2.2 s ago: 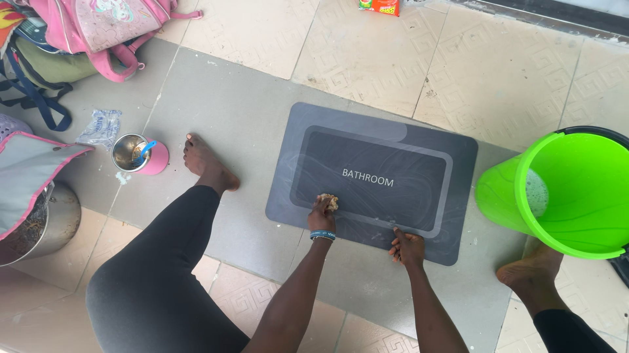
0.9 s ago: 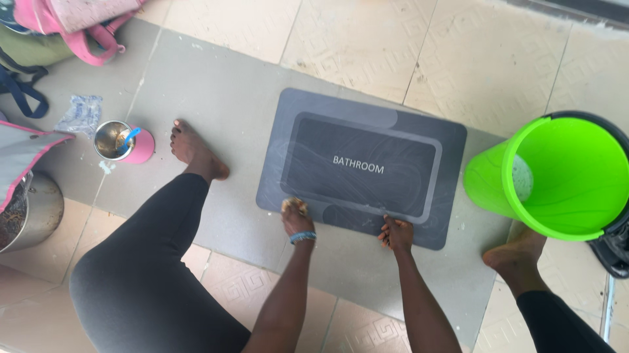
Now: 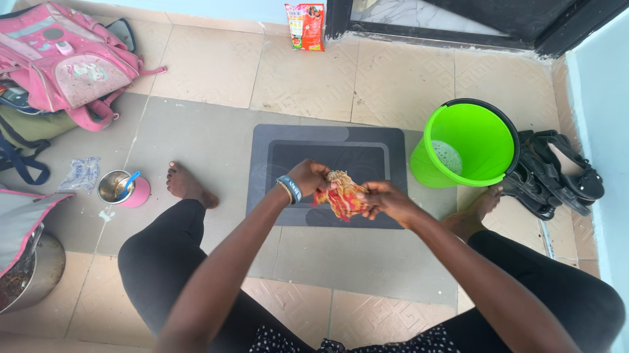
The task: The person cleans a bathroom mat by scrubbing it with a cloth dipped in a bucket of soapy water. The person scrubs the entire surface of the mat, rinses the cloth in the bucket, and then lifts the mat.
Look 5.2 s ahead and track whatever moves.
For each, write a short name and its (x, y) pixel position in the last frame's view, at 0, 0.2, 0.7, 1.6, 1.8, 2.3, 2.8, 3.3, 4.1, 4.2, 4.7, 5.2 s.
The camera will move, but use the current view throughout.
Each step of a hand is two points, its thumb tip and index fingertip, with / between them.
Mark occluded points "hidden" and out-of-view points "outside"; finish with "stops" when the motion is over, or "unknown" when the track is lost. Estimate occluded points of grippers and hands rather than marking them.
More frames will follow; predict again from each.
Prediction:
red and yellow patterned cloth: (343, 195) (357, 223) (353, 229) (363, 234) (363, 233) (352, 232) (357, 227) (358, 223) (353, 210) (353, 211) (354, 209) (353, 206)
left hand: (334, 187)/(332, 186) (349, 216)/(344, 214) (340, 230)/(347, 221) (356, 225)/(352, 217) (354, 220)/(351, 216) (347, 217)/(349, 216) (338, 222)/(347, 215) (351, 221)/(357, 216) (359, 217)/(355, 203) (358, 217)/(354, 203) (349, 208)/(349, 204) (346, 207)/(351, 196)
right hand: (356, 198)/(357, 204) (367, 218)/(367, 219) (351, 212)/(357, 220) (358, 206)/(363, 222) (355, 211)/(366, 223) (348, 229)/(354, 221) (358, 221)/(356, 216) (361, 216)/(364, 197) (359, 206)/(356, 198) (360, 202)/(355, 197) (375, 193)/(371, 183) (370, 191)/(367, 199)

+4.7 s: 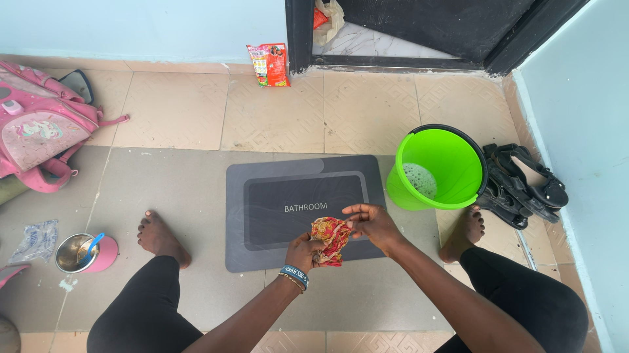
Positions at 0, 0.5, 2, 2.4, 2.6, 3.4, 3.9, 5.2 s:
right hand: (348, 222)/(343, 213) (342, 221)/(342, 229) (346, 219)/(344, 218) (340, 222)/(339, 220) (335, 232)/(334, 229) (334, 228)/(336, 231) (340, 218)/(343, 222) (343, 230)/(341, 227)

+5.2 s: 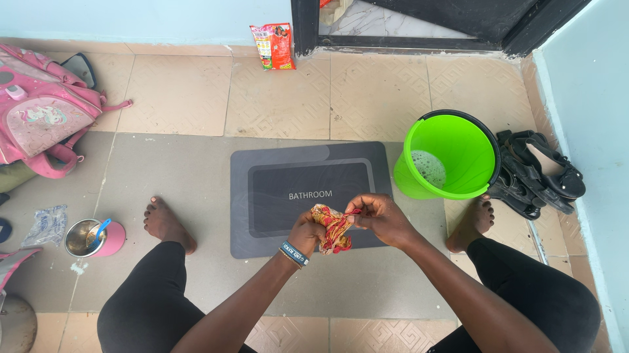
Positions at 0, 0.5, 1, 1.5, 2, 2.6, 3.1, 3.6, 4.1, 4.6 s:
red and yellow patterned cloth: (333, 227) (330, 229) (326, 231) (331, 234) (327, 226) (328, 218) (329, 210) (336, 214) (346, 195) (358, 192)
left hand: (324, 232)/(331, 222) (327, 210)/(335, 211) (328, 208)/(333, 213) (337, 216)/(340, 218) (327, 204)/(332, 208) (329, 208)/(331, 201) (327, 209)/(329, 195) (340, 225)/(337, 205) (323, 206)/(319, 205) (314, 191)/(314, 205)
right hand: (348, 219)/(345, 216) (343, 211)/(346, 217) (340, 225)/(345, 219) (352, 231)/(350, 227) (341, 222)/(342, 220) (347, 200)/(349, 206) (345, 215)/(340, 205) (342, 210)/(340, 207) (386, 168)/(387, 173) (412, 155)/(396, 153)

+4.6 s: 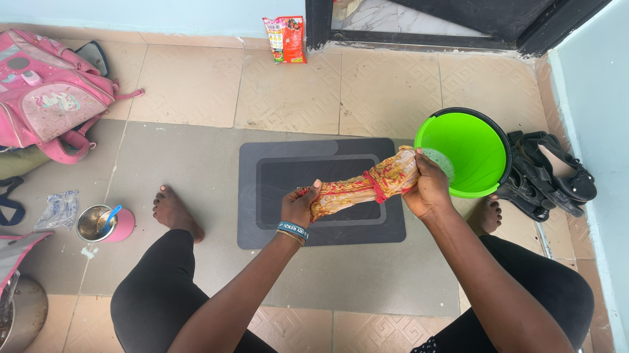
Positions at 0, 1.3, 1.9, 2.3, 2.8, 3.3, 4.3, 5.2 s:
red and yellow patterned cloth: (364, 185) (341, 201) (368, 199) (347, 196) (337, 183) (357, 198) (351, 208) (335, 199)
left hand: (319, 184)/(319, 197) (312, 177)/(309, 175) (334, 183)/(346, 199) (330, 185)/(333, 191) (300, 170)/(307, 175) (323, 185)/(317, 176) (326, 196)/(321, 201) (320, 180)/(332, 179)
right hand: (420, 150)/(404, 147) (359, 209)/(359, 212) (368, 185)/(357, 170) (364, 192)/(363, 175) (386, 165)/(381, 171) (375, 171)/(373, 167) (373, 197)/(378, 193) (342, 228)/(337, 216)

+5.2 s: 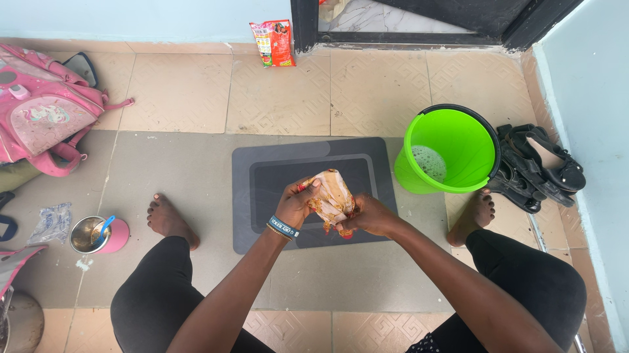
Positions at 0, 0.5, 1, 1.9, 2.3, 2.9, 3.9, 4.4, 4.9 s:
red and yellow patterned cloth: (331, 200) (332, 188) (352, 194) (365, 219) (331, 209) (315, 238) (357, 201) (352, 208) (328, 213)
left hand: (316, 182)/(327, 180) (318, 188)/(314, 170) (324, 196)/(326, 188) (299, 237)/(283, 218) (305, 238)/(268, 211) (307, 242)/(268, 216) stops
right hand: (339, 229)/(334, 217) (351, 188)/(347, 188) (364, 173)/(348, 179) (366, 216)/(365, 211) (333, 218)/(336, 211) (324, 247)/(324, 236) (359, 203)/(358, 204) (351, 208)/(351, 211) (335, 216)/(333, 211)

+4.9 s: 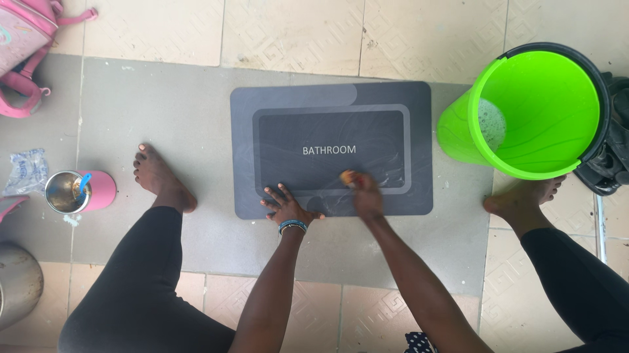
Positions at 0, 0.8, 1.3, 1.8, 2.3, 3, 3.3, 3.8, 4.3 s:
grey bathroom mat: (331, 151) (331, 151) (333, 145) (334, 149) (342, 169) (352, 196) (355, 184) (349, 202) (345, 200)
red and yellow patterned cloth: (350, 178) (413, 190) (425, 161) (417, 149) (464, 181) (496, 197) (510, 194) (485, 199) (468, 199)
left hand: (324, 217)/(278, 184) (286, 179)/(260, 170) (247, 158)/(233, 161) (242, 145)/(240, 143) (212, 142)/(208, 136) (206, 162)/(201, 156) (205, 165)/(200, 161) (216, 174)/(214, 173) (227, 175)/(223, 175)
right hand: (358, 183)/(356, 176) (410, 184)/(416, 196) (422, 150)/(440, 155) (419, 143)/(421, 148) (473, 155)/(480, 157) (506, 171)/(512, 161) (524, 169)/(531, 156) (492, 174)/(498, 163) (475, 175)/(481, 163)

